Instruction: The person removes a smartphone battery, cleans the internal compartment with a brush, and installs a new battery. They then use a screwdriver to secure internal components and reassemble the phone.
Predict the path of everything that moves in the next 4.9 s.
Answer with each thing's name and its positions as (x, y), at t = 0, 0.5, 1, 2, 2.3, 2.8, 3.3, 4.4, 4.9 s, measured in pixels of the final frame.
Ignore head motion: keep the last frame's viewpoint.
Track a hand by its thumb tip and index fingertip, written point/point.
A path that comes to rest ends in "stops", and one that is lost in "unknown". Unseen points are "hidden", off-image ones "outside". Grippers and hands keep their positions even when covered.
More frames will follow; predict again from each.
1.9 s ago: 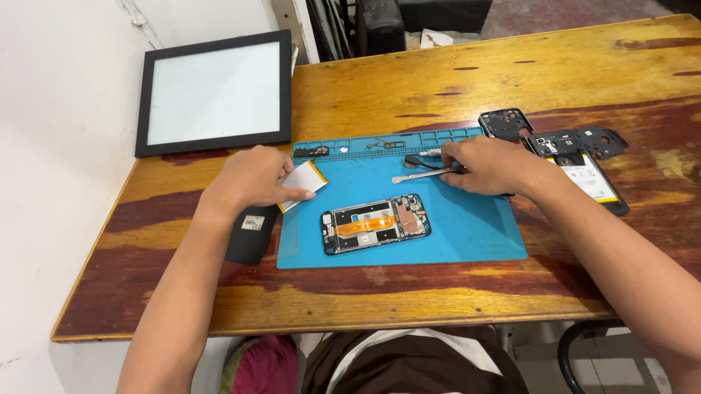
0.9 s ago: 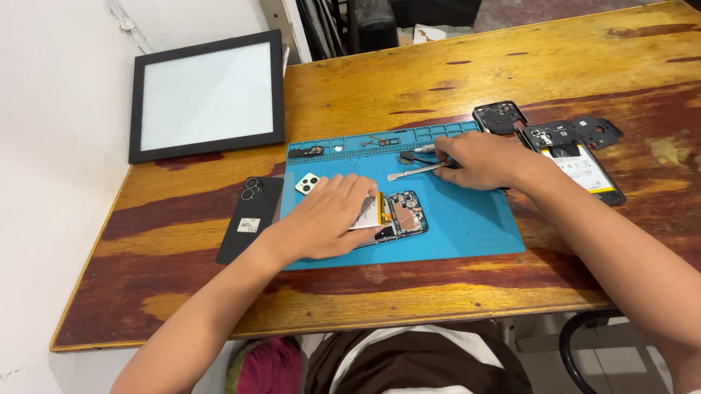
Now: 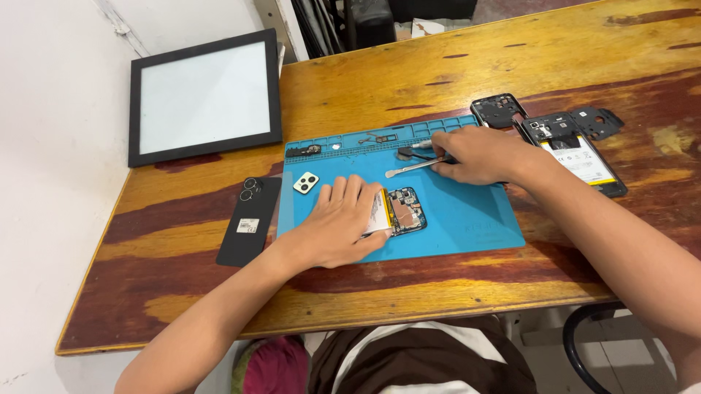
metal pry tool: (419, 166) (418, 166) (418, 166) (404, 180) stops
left hand: (383, 237)/(375, 188) (368, 223)/(368, 192) (366, 232)/(371, 211) (372, 240)/(376, 221) (372, 240)/(379, 226) (375, 242)/(379, 234) (378, 243)/(396, 224) (384, 252)/(392, 222) (387, 254)/(387, 221)
right hand: (437, 170)/(445, 154) (438, 170)/(446, 155) (435, 170)/(444, 155) (418, 194)/(415, 175) (417, 252)/(415, 234) (416, 247)/(408, 235) (419, 241)/(400, 229) (422, 241)/(398, 225) (421, 241)/(398, 223)

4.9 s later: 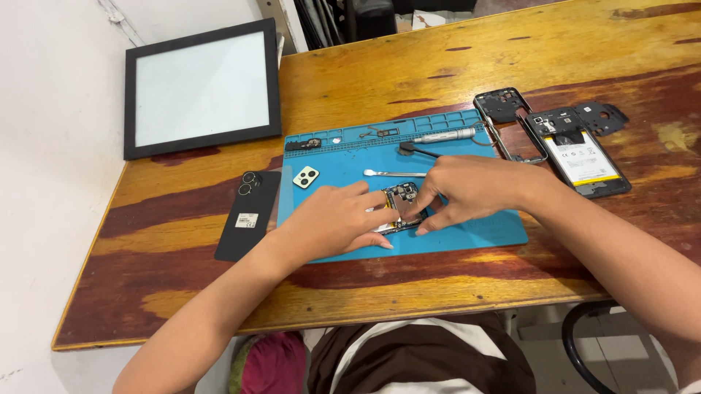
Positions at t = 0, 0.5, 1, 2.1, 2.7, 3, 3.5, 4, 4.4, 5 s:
right hand: (424, 238)/(401, 219) (424, 239)/(403, 219) (425, 240)/(402, 220) (419, 241)/(402, 218) (421, 243)/(403, 221) (418, 245)/(401, 221) (414, 245)/(399, 222) (407, 254)/(415, 225) (407, 262)/(425, 231) (413, 260)/(406, 232)

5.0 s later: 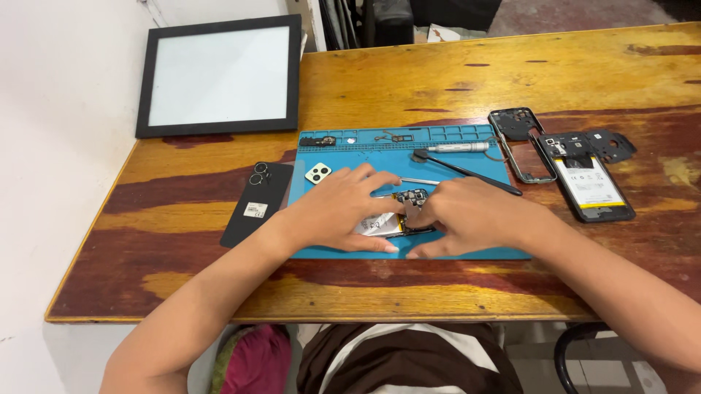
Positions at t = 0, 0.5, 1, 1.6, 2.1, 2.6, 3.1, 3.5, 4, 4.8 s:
black phone midframe: (522, 146) (522, 146) (522, 146) (522, 146) (522, 146) (522, 146) (522, 146) (522, 146) (539, 138) (424, 172)
pale square camera lens cover: (318, 173) hidden hidden hidden (318, 172) (331, 180) (350, 180) (338, 176) stops
left hand: (393, 255)/(404, 211) (366, 232)/(374, 188) (346, 232)/(352, 192) (348, 197)/(342, 180) (326, 179)/(305, 165) (332, 190)/(330, 174) (348, 187)/(356, 166) (389, 255)/(408, 196) (398, 264)/(414, 200) (413, 237)/(396, 192)
right hand: (419, 261)/(413, 234) (405, 264)/(436, 239) (415, 204)/(434, 199) (448, 141)/(458, 145) (458, 149)/(468, 142) (457, 155)/(467, 148) (480, 138)/(486, 129) (532, 106)/(543, 101) (532, 109)/(531, 104) (414, 145)/(417, 126)

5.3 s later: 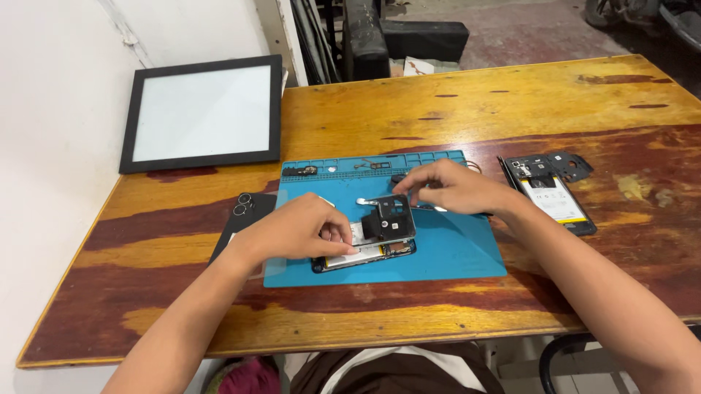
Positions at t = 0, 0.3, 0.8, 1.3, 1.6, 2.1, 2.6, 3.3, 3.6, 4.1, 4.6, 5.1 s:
opened smartphone body: (364, 253) (364, 253) (364, 253) (364, 253) (364, 253) (359, 241) (354, 241) (353, 243) (370, 247) stops
black phone midframe: (369, 224) (360, 237) (355, 241) (356, 243) (359, 242) (362, 239) (354, 241) (355, 241) (354, 242) (382, 234) (377, 234) (368, 242)
left hand: (350, 253)/(346, 246) (351, 264)/(348, 255) (303, 278)/(306, 227) (311, 269)/(311, 230) (312, 271)/(311, 230) (315, 284)/(317, 228) (316, 280)/(318, 223) (316, 281)/(318, 226) (322, 274)/(326, 218) (379, 259)/(380, 207) (379, 263)/(380, 204) (367, 280)/(382, 206)
right hand: (415, 200)/(394, 192) (402, 263)/(389, 208) (401, 265)/(388, 213) (401, 267)/(385, 210) (399, 267)/(386, 213) (385, 264)/(371, 208) (378, 268)/(365, 216) (394, 263)/(370, 213) (396, 264)/(368, 212) (412, 260)/(390, 207) stops

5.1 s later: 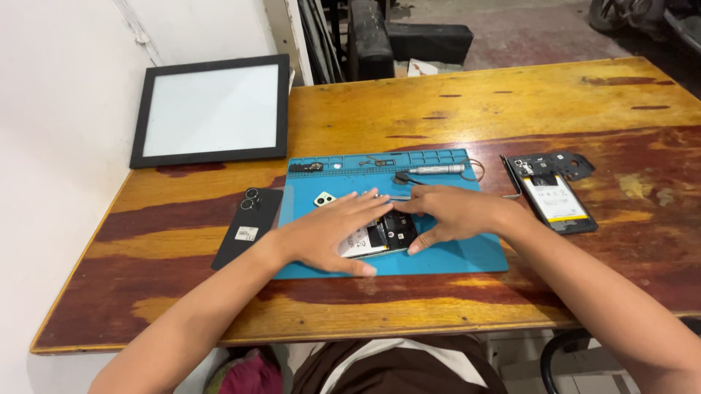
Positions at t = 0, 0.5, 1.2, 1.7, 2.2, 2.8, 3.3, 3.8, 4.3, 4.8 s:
black phone midframe: (376, 235) (394, 246) stops
thin L-shaped frame strip: (512, 176) (512, 176) (512, 176) (512, 176) (508, 171) (503, 166) (408, 180) (378, 180) (360, 194) (360, 225)
left hand: (373, 274)/(388, 201) (362, 241)/(379, 193) (316, 252)/(327, 217) (324, 248)/(331, 220) (332, 255)/(349, 223) (334, 256)/(347, 220) (384, 254)/(377, 187) (372, 225)/(363, 192) (340, 227)/(341, 195) (329, 256)/(341, 224)
right hand: (415, 256)/(395, 205) (413, 261)/(394, 207) (442, 205)/(466, 198) (515, 165)/(517, 157) (505, 171)/(517, 153) (505, 161)/(510, 156) (411, 175)/(408, 176) (400, 188)/(389, 173) (394, 196)/(384, 190) (389, 226)/(385, 222)

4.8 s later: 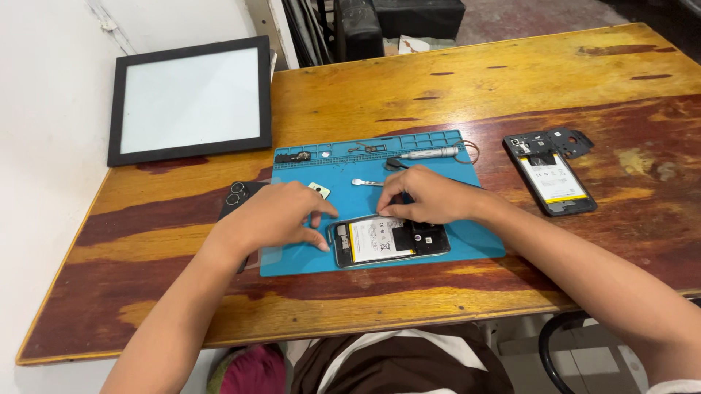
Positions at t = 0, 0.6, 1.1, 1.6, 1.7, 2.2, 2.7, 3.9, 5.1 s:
thin L-shaped frame strip: (356, 219) (357, 217) (358, 219) (358, 218) (359, 217) (360, 218) (359, 217) (372, 211) (362, 219)
black cleaning brush: (398, 164) (398, 164) (398, 164) (398, 164) (398, 164) (398, 164) (398, 164) (398, 164) (439, 173)
left hand: (325, 250)/(336, 217) (327, 238)/(345, 220) (333, 233)/(344, 220) (328, 248)/(338, 220) (328, 255)/(339, 219) (337, 258)/(341, 222) (347, 267)/(330, 242) (368, 265)/(365, 213) (363, 247)/(362, 215)
right hand: (385, 216)/(381, 213) (390, 217)/(385, 213) (389, 221)/(385, 216) (400, 271)/(380, 213) (400, 273)/(380, 214) (401, 274)/(384, 216) (409, 270)/(384, 212) (405, 261)/(390, 227) (448, 179)/(446, 171)

